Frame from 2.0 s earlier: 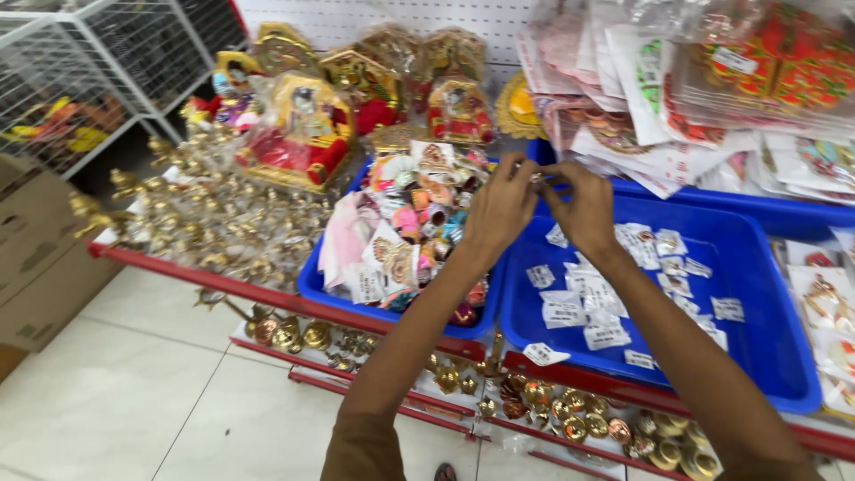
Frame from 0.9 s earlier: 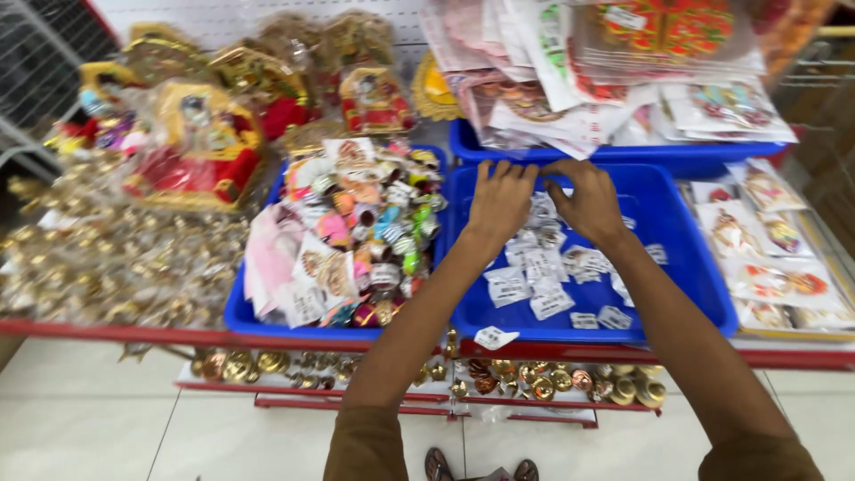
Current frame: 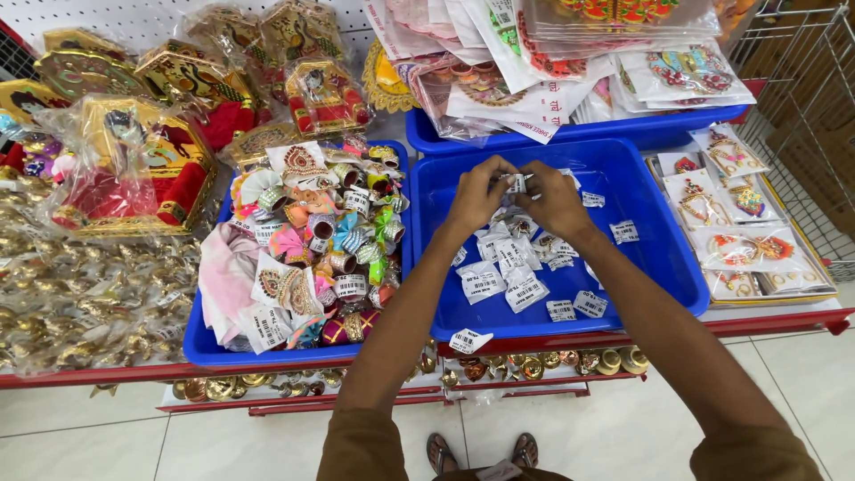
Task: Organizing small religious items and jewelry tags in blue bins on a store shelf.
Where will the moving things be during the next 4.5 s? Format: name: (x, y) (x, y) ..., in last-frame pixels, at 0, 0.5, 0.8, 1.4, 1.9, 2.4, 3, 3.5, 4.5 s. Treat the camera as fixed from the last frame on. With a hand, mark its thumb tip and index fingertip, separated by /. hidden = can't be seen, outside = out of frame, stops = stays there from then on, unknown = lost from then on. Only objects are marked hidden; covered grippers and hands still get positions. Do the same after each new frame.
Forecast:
miniature crown with white barcode tag: (514, 184) (515, 171) (515, 176) (513, 177) (512, 178) (529, 185) (511, 178) (531, 179) (517, 177)
left hand: (514, 179)/(512, 171) (511, 174)/(508, 153) (512, 179)/(506, 169) (509, 173)/(508, 170) (504, 172)/(507, 169) (496, 188)/(497, 171) (497, 172)/(500, 177) (515, 192)/(512, 175) (498, 178)/(498, 167)
right hand: (514, 200)/(519, 175) (516, 190)/(518, 167) (514, 198)/(519, 173) (518, 191)/(524, 187) (519, 188)/(519, 185) (522, 181)/(529, 180) (519, 188)/(517, 177) (521, 187)/(522, 167) (530, 176)/(523, 167)

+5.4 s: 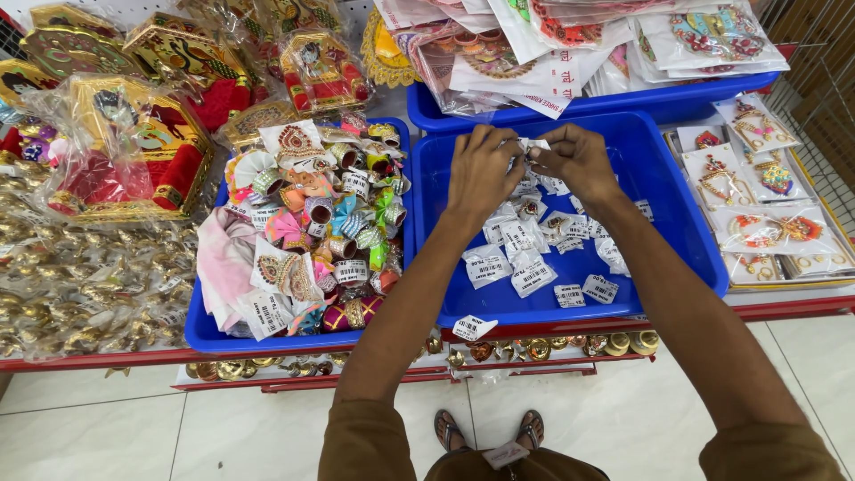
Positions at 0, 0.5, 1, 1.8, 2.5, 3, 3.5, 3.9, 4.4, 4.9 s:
miniature crown with white barcode tag: (532, 150) (532, 153) (541, 153) (536, 159) (520, 152) (371, 167) hidden hidden hidden hidden
left hand: (520, 162)/(518, 154) (516, 159)/(512, 151) (517, 158)/(518, 156) (495, 162)/(495, 158) (504, 157)/(519, 132) (354, 176)/(364, 149) (418, 176)/(419, 135) (521, 195)/(531, 169) (520, 189)/(527, 169) (527, 183)/(530, 156)
right hand: (533, 153)/(537, 145) (534, 153)/(534, 145) (528, 160)/(533, 143) (533, 174)/(523, 149) (528, 160)/(526, 139) (382, 168)/(378, 156) (440, 170)/(427, 148) (562, 185)/(543, 166) (551, 197)/(544, 181) (542, 179)/(547, 149)

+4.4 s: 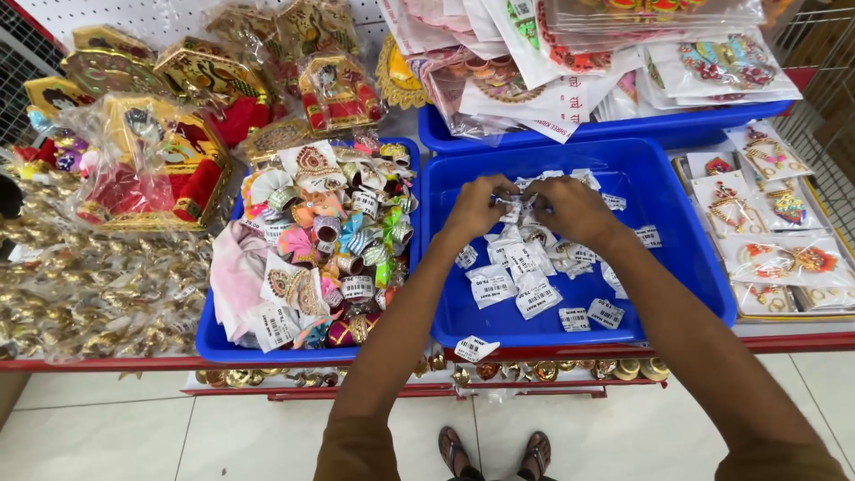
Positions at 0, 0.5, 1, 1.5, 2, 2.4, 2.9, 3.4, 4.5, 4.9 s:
small ornament with white tag: (514, 204) (518, 193) (509, 173) (349, 206) hidden hidden hidden hidden hidden hidden
bunch of white jewelry packets: hidden hidden hidden hidden hidden (507, 222) (505, 228) (508, 206) (332, 188) (387, 188)
left hand: (507, 208)/(514, 189) (513, 203)/(516, 177) (501, 178)/(498, 168) (332, 218)/(327, 200) (405, 206)/(393, 179) (505, 241)/(494, 217) (493, 232)/(492, 214) (493, 213)/(495, 204) (299, 234)/(279, 206) (415, 215)/(405, 181)
right hand: (533, 217)/(527, 201) (525, 199)/(530, 171) (515, 195)/(513, 175) (355, 211)/(346, 189) (419, 202)/(403, 182) (513, 226)/(502, 218) (523, 265)/(507, 228) (513, 221)/(513, 198) (325, 221)/(307, 214) (427, 205)/(416, 195)

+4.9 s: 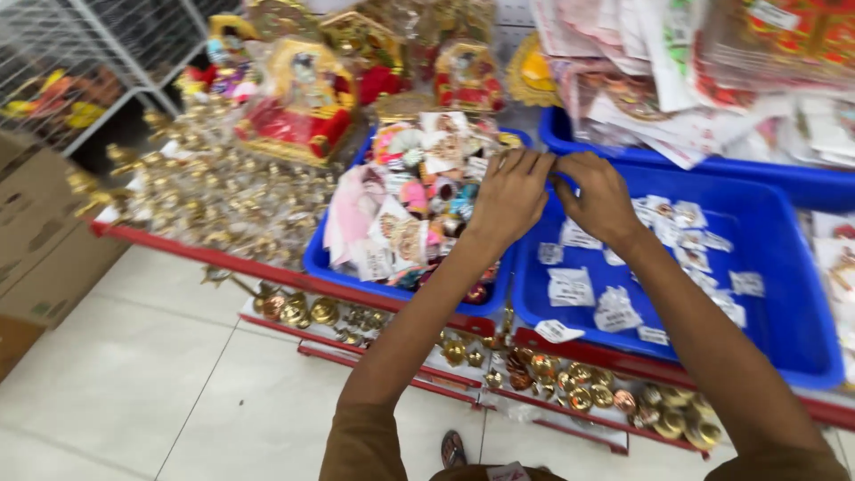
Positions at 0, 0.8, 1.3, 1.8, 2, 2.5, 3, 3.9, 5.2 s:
bunch of white jewelry packets: (504, 167) (603, 198) (615, 167) (478, 123) (467, 119) (443, 134) stops
left hand: (545, 189)/(550, 154) (590, 195)/(587, 191) (600, 184)/(606, 151) (466, 136)/(456, 108) (445, 132)/(435, 108) (503, 157)/(483, 111) (628, 240)/(645, 210) (623, 243)/(630, 242) (647, 250)/(654, 223)
right hand: (559, 183)/(553, 171) (607, 209)/(616, 175) (608, 189)/(636, 143) (476, 137)/(480, 112) (460, 136)/(458, 111) (501, 164)/(491, 121) (682, 220)/(677, 204) (654, 258)/(647, 239) (653, 244)/(657, 227)

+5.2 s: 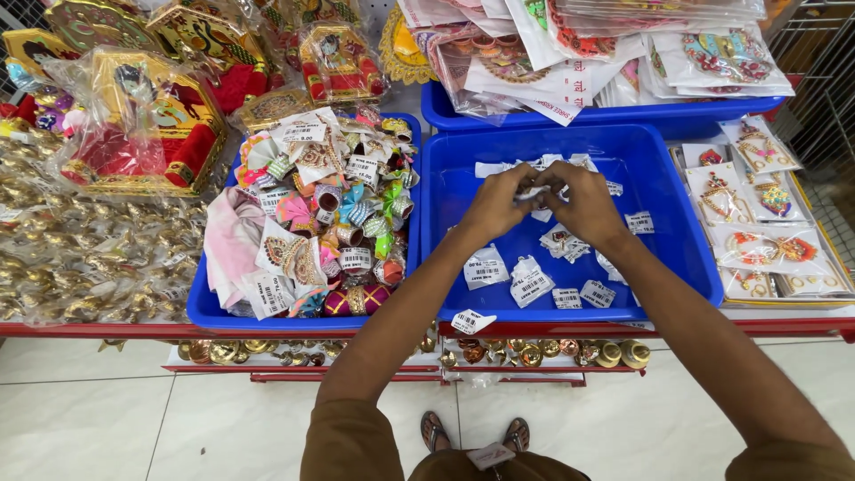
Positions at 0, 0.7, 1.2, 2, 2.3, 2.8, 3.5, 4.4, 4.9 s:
small white ornament packet: (529, 194) (526, 195) (525, 194) (504, 175) (515, 185) (528, 188) (538, 180) (530, 178) (521, 173)
small square jewelry packet: hidden hidden (519, 218) (502, 228) stops
left hand: (538, 206)/(539, 178) (525, 193)/(527, 182) (521, 190)/(522, 182) (509, 176)/(499, 166) (524, 185)/(519, 179) (529, 189)/(526, 176) (540, 195)/(541, 156) (519, 167)/(521, 167) (513, 164)/(514, 161)
right hand: (542, 199)/(542, 181) (537, 215)/(541, 195) (538, 218)/(543, 200) (543, 221)/(547, 217) (541, 201)/(538, 187) (537, 209)/(536, 191) (553, 185)/(551, 167) (546, 192)/(551, 164) (544, 191)/(550, 175)

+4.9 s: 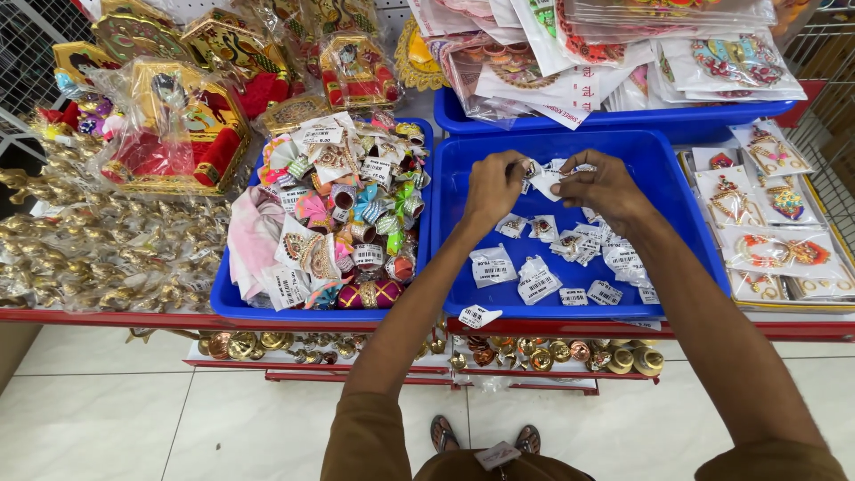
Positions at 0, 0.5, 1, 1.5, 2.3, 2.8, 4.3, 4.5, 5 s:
small white ornament packet: (533, 171) (512, 164) (509, 156) (496, 143) (512, 157) (374, 151) hidden hidden hidden
left hand: (525, 162)/(527, 160) (504, 157)/(508, 156) (504, 151)/(513, 147) (486, 138)/(494, 134) (506, 154)/(500, 135) (360, 172)/(355, 136) (604, 184)/(621, 158) (600, 187)/(611, 161) (624, 168)/(619, 169)
right hand: (556, 188)/(562, 174) (551, 194)/(560, 186) (539, 188)/(545, 169) (505, 200)/(501, 188) (522, 163)/(519, 142) (387, 151)/(378, 129) (625, 193)/(629, 157) (621, 202)/(623, 166) (636, 184)/(646, 155)

